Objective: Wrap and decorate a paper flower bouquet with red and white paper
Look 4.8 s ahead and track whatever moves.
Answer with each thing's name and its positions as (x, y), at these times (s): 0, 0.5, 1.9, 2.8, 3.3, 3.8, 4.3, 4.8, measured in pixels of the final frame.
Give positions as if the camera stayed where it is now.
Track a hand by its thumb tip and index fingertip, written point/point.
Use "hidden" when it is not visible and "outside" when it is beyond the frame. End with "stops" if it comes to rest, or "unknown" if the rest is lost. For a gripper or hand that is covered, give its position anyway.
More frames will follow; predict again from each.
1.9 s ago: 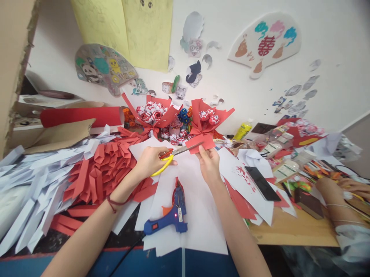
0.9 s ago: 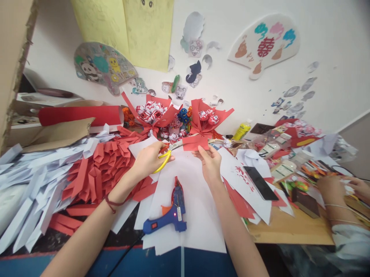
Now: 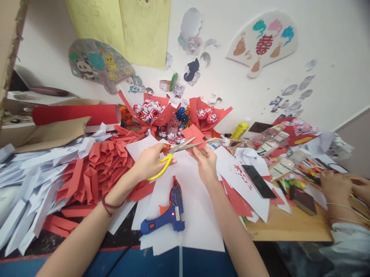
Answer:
left hand: (175, 160)/(168, 153) (175, 160)/(169, 155) (176, 163)/(167, 157) (176, 162)/(166, 158) (175, 163)/(168, 157) (175, 163)/(168, 157) (175, 162)/(165, 160) (173, 155)/(163, 156)
right hand: (194, 147)/(194, 143) (187, 151)/(186, 148) (191, 151)/(188, 148) (192, 149)/(190, 146) (193, 149)/(190, 147) (192, 149)/(191, 147) (192, 149)/(191, 147) (199, 146)/(195, 150)

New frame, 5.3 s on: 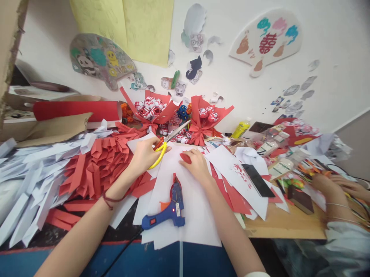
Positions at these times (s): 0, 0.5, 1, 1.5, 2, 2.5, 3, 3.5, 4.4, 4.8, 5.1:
yellow and red handled scissors: (165, 141) (165, 141) (167, 145) (171, 151) (171, 151) (169, 149) (169, 149) (167, 146) (170, 151) (170, 151) (167, 145)
red paper piece: (186, 158) (193, 152) (192, 150) (192, 151) stops
small red paper strip: (184, 157) (187, 150) (194, 140) (191, 141) (190, 141) (189, 140) (188, 143) (192, 142) (190, 143) (189, 143) (189, 146)
left hand: (171, 147)/(160, 151) (171, 147)/(160, 151) (173, 153)/(166, 144) (176, 158)/(168, 154) (175, 157)/(168, 155) (174, 156)/(164, 155) (173, 155)/(161, 156) (171, 155)/(164, 151) (174, 158)/(166, 156) (173, 158)/(163, 158) (169, 153)/(160, 152)
right hand: (182, 159)/(184, 154) (191, 150)/(189, 150) (192, 145)/(195, 143) (192, 146)/(193, 145) (190, 147)/(192, 145) (190, 147)/(191, 146) (190, 147)/(191, 147) (194, 146)/(196, 145) (190, 148)/(192, 147) stops

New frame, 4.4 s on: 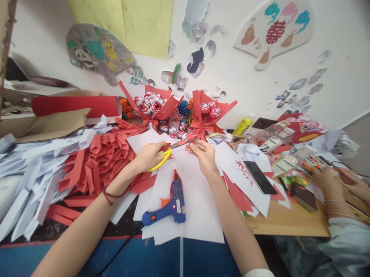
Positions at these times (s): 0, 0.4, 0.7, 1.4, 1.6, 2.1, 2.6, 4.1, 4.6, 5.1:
yellow and red handled scissors: (171, 147) (170, 147) (167, 141) (167, 135) (170, 141) (173, 148) (173, 148) (179, 148) (168, 138) (169, 141)
small red paper strip: (190, 138) (189, 138) (190, 142) (192, 140) (194, 138) (195, 140) (195, 141) (203, 138) (183, 148) (178, 152)
left hand: (174, 154)/(166, 153) (174, 155)/(163, 155) (170, 149)/(160, 149) (168, 143)/(162, 138) (174, 150)/(167, 142) (177, 156)/(169, 152) (177, 157)/(170, 151) (184, 154)/(174, 157) (180, 143)/(175, 148) (181, 150)/(173, 147)
right hand: (190, 144)/(193, 142) (190, 144)/(193, 143) (191, 143)/(191, 142) (193, 142)/(194, 142) (196, 140)/(197, 141) (196, 144)/(197, 143) (196, 145)/(197, 144) (197, 141)/(198, 142) (185, 149)/(184, 150) (179, 154)/(179, 154)

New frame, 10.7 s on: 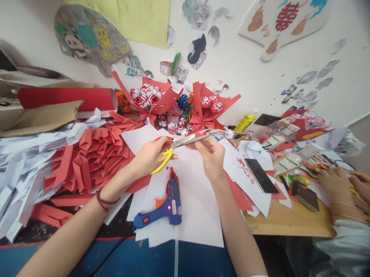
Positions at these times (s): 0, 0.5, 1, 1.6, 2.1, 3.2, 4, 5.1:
yellow and red handled scissors: (172, 145) (172, 145) (171, 146) (170, 147) (167, 146) (162, 136) stops
small red paper strip: (198, 135) (198, 138) (198, 140) (196, 143) (195, 146) (186, 183) hidden (169, 138)
left hand: (177, 154)/(167, 150) (176, 155)/(166, 149) (174, 154)/(165, 149) (173, 158)/(164, 147) (170, 154)/(162, 146) (166, 143)/(155, 144) (164, 141)/(154, 145) (169, 145)/(162, 141)
right hand: (196, 141)/(194, 140) (196, 143)/(195, 141) (196, 146)/(195, 144) (195, 149)/(194, 146) (193, 148)/(193, 147) (185, 189)/(184, 183) (184, 186)/(187, 182) (166, 141)/(171, 132)

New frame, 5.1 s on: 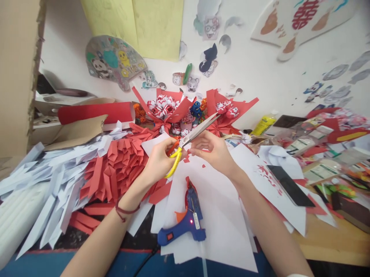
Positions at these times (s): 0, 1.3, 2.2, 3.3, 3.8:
yellow and red handled scissors: (180, 145) (184, 149) (184, 151) (185, 150) (187, 150)
small red paper strip: (191, 148) (210, 136) (207, 137) (208, 137) (211, 137)
right hand: (188, 151)/(192, 142) (208, 140)/(209, 140) (208, 142)/(208, 140) (208, 142)/(210, 141) (211, 142)/(210, 142)

